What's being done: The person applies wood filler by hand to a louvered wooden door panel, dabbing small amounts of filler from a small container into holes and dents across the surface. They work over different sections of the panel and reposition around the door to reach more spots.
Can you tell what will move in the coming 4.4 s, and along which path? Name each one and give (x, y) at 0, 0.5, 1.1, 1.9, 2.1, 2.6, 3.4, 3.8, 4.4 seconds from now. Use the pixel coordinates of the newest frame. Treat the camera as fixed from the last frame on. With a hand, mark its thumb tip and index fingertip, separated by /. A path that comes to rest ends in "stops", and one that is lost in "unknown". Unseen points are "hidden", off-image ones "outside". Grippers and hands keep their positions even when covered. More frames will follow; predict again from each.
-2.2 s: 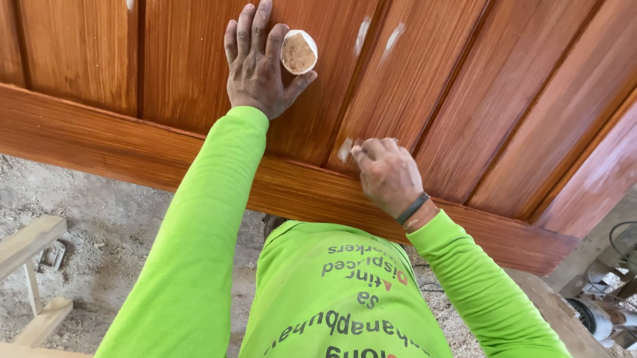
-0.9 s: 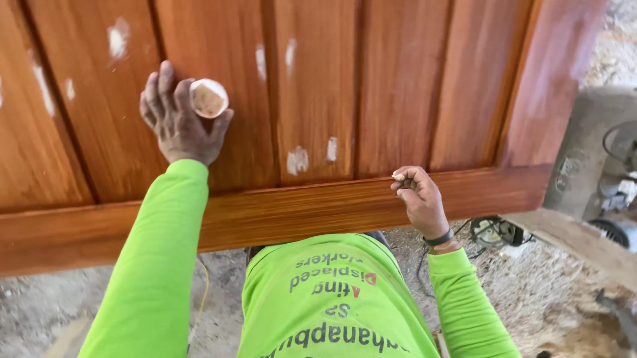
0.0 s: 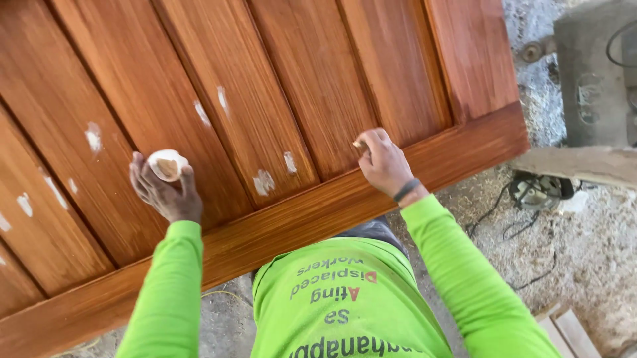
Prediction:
small white cup of wood filler: (167, 165) (242, 205) (243, 204) (244, 203) (247, 202) (259, 198) (277, 194) stops
left hand: (190, 166)/(149, 157) (263, 201)/(228, 203) (263, 198)/(226, 203) (265, 196)/(227, 202) (264, 196)/(227, 200) (275, 191)/(238, 200) (295, 187)/(262, 193) stops
right hand: (365, 156)/(359, 145) (348, 113)/(337, 108) (352, 117)/(331, 110) (397, 91)/(385, 81) (488, 82)/(476, 79) (490, 118)/(472, 119) (471, 116)/(457, 124) (462, 118)/(464, 122) (469, 112)/(465, 125)

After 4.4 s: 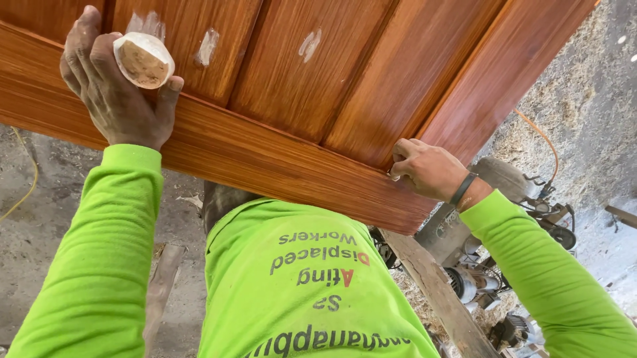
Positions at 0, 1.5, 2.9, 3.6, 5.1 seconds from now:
small white cup of wood filler: (143, 61) (142, 62) (154, 67) (302, 195) outside
left hand: (181, 79)/(121, 39) (178, 78)/(120, 41) (194, 90)/(124, 34) (308, 210)/(305, 168) outside
right hand: (407, 171)/(394, 178) (400, 174)/(397, 181) (413, 175)/(407, 167) (317, 231)/(313, 219) outside

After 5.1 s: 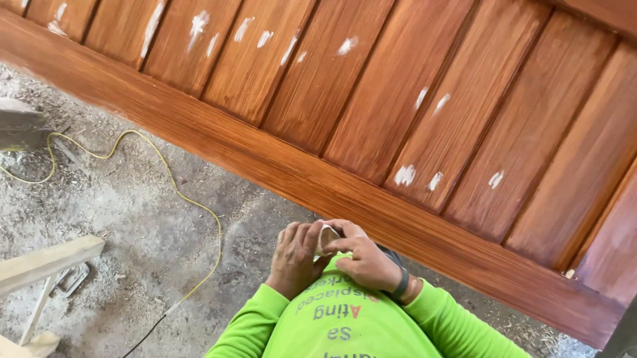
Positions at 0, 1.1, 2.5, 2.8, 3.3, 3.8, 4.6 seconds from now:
small white cup of wood filler: (327, 240) (205, 197) (12, 121) (12, 103) (22, 96) (21, 88) (23, 88)
left hand: (334, 252)/(320, 223) (219, 208)/(198, 177) (34, 129)/(2, 108) (32, 112)/(2, 89) (41, 106)/(15, 83) (40, 100)/(14, 76) (43, 101)/(16, 75)
right hand: (341, 260)/(319, 255) (222, 203)/(212, 192) (200, 103)/(190, 91) (201, 99)/(190, 90) (208, 90)/(201, 72) (205, 106)/(199, 95) (210, 86)/(205, 73)

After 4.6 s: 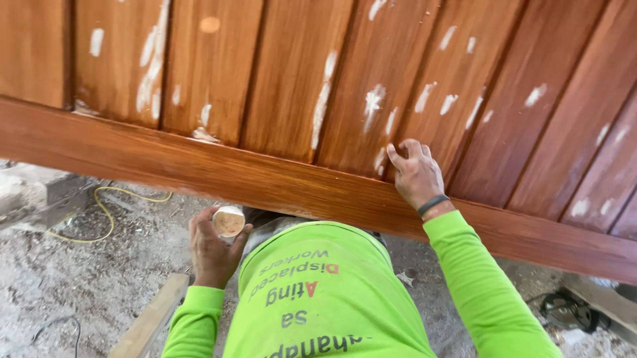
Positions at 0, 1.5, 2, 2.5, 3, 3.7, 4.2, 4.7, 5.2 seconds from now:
small white cup of wood filler: (228, 222) (120, 182) (40, 128) (39, 109) (36, 117) (46, 125) (42, 123) (87, 134) (130, 148)
left hand: (249, 228)/(216, 210) (139, 193)/(107, 167) (65, 140)/(25, 109) (64, 124)/(27, 88) (60, 131)/(23, 98) (69, 140)/(37, 106) (66, 138)/(31, 104) (101, 155)/(79, 110) (126, 161)/(129, 124)
right hand: (403, 168)/(388, 152) (257, 117)/(242, 95) (256, 111)/(246, 105) (259, 152)/(249, 144) (256, 152)/(252, 143) (257, 127)/(256, 112) (263, 119)/(259, 109) (199, 147)/(187, 131) (126, 166)/(121, 157)

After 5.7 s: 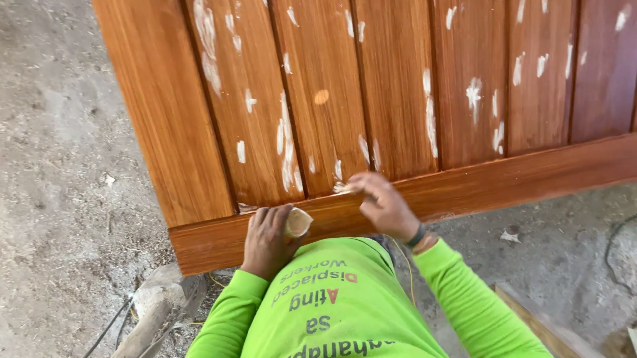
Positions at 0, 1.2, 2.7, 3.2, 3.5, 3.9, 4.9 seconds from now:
small white cup of wood filler: (297, 223) (278, 227) (266, 244) (265, 275) (275, 253) (206, 243) (9, 228)
left hand: (300, 238)/(291, 206) (292, 238)/(269, 212) (280, 253)/(254, 230) (283, 279)/(249, 264) (288, 263)/(263, 237) (213, 258)/(202, 224) (27, 241)/(5, 209)
right hand: (366, 205)/(350, 194) (385, 145)/(380, 143) (381, 141)/(374, 144) (370, 180)/(361, 179) (306, 253)/(285, 248) (214, 261)/(200, 253) (186, 158)/(195, 136)

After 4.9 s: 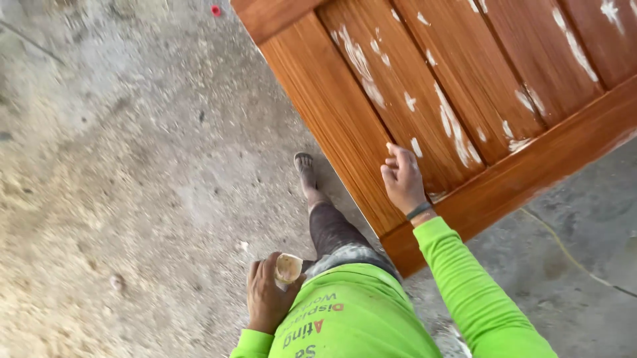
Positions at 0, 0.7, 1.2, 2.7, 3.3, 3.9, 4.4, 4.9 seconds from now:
small white cup of wood filler: (288, 268) (261, 66) outside outside outside outside outside outside
left hand: (303, 275)/(279, 255) (276, 82)/(257, 46) outside outside outside outside outside outside
right hand: (387, 166)/(389, 145) (376, 157)/(394, 148) (371, 139)/(391, 145) (369, 139)/(381, 140) (362, 116)/(374, 108) (343, 95)/(348, 94) (337, 46)/(340, 43) (340, 32)/(342, 23)

